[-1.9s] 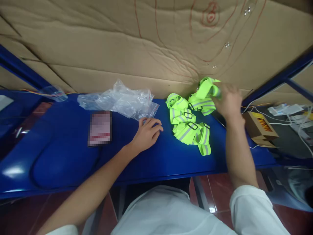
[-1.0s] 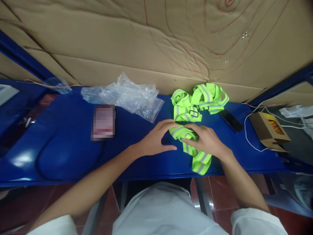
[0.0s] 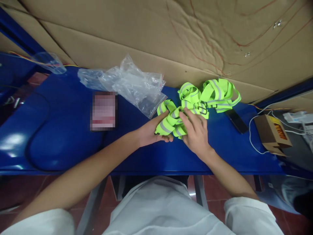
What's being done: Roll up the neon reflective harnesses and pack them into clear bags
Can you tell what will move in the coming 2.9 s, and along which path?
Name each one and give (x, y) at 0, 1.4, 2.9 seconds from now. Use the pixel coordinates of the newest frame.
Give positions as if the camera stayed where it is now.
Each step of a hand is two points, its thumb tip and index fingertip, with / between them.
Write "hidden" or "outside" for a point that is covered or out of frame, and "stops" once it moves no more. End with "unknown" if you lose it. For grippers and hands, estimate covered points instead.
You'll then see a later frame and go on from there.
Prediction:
neon reflective harness: (172, 121) (191, 130) (190, 132)
left hand: (171, 111)/(176, 125) (181, 134)/(180, 121) (180, 136)/(180, 126)
right hand: (189, 129)/(180, 111) (195, 129)/(195, 118) (192, 126)/(198, 131)

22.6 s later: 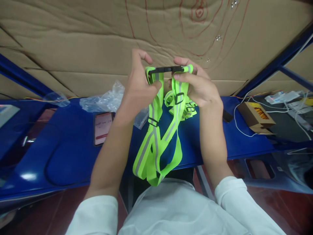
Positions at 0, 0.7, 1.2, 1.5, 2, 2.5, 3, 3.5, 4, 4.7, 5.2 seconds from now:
neon reflective harness: (160, 127) (165, 120) (167, 121) (169, 119) (166, 118) (166, 121) (166, 123) (166, 121) (171, 124) (172, 118) (166, 119)
left hand: (164, 84)/(151, 63) (168, 72)/(170, 75) (178, 83)/(175, 71) (171, 80)/(170, 61) (164, 61)/(161, 72) (175, 78)/(171, 73) (178, 78)/(173, 74) (182, 84)/(177, 75) (191, 95)/(189, 89) (192, 113)/(191, 99) (181, 108)/(182, 97)
right hand: (173, 75)/(176, 60) (179, 74)/(172, 50) (182, 83)/(176, 54) (177, 76)/(174, 64) (169, 77)/(171, 57) (176, 81)/(175, 62) (175, 67)/(167, 64) (180, 63)/(174, 69) (174, 70)/(177, 72) (190, 60)/(189, 61) unknown

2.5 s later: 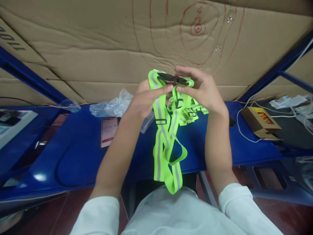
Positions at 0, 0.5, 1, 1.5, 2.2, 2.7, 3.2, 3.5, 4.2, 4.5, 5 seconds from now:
neon reflective harness: (167, 125) (168, 128) (168, 126) (172, 128) (173, 123) (167, 124) (168, 119) (173, 117) (168, 114) (183, 105) (193, 108)
left hand: (175, 86)/(173, 82) (179, 86)/(174, 82) (182, 92)/(178, 83) (191, 102)/(189, 95) (192, 118)/(191, 105) (182, 113)/(183, 103) (184, 117)/(186, 110) (190, 123)/(190, 115) (185, 115)/(187, 107) (191, 121)/(193, 112) (203, 125)/(205, 117)
right hand: (176, 89)/(176, 72) (175, 77)/(168, 74) (179, 73)/(175, 78) (175, 79)/(178, 80) (189, 70)/(188, 71) unknown

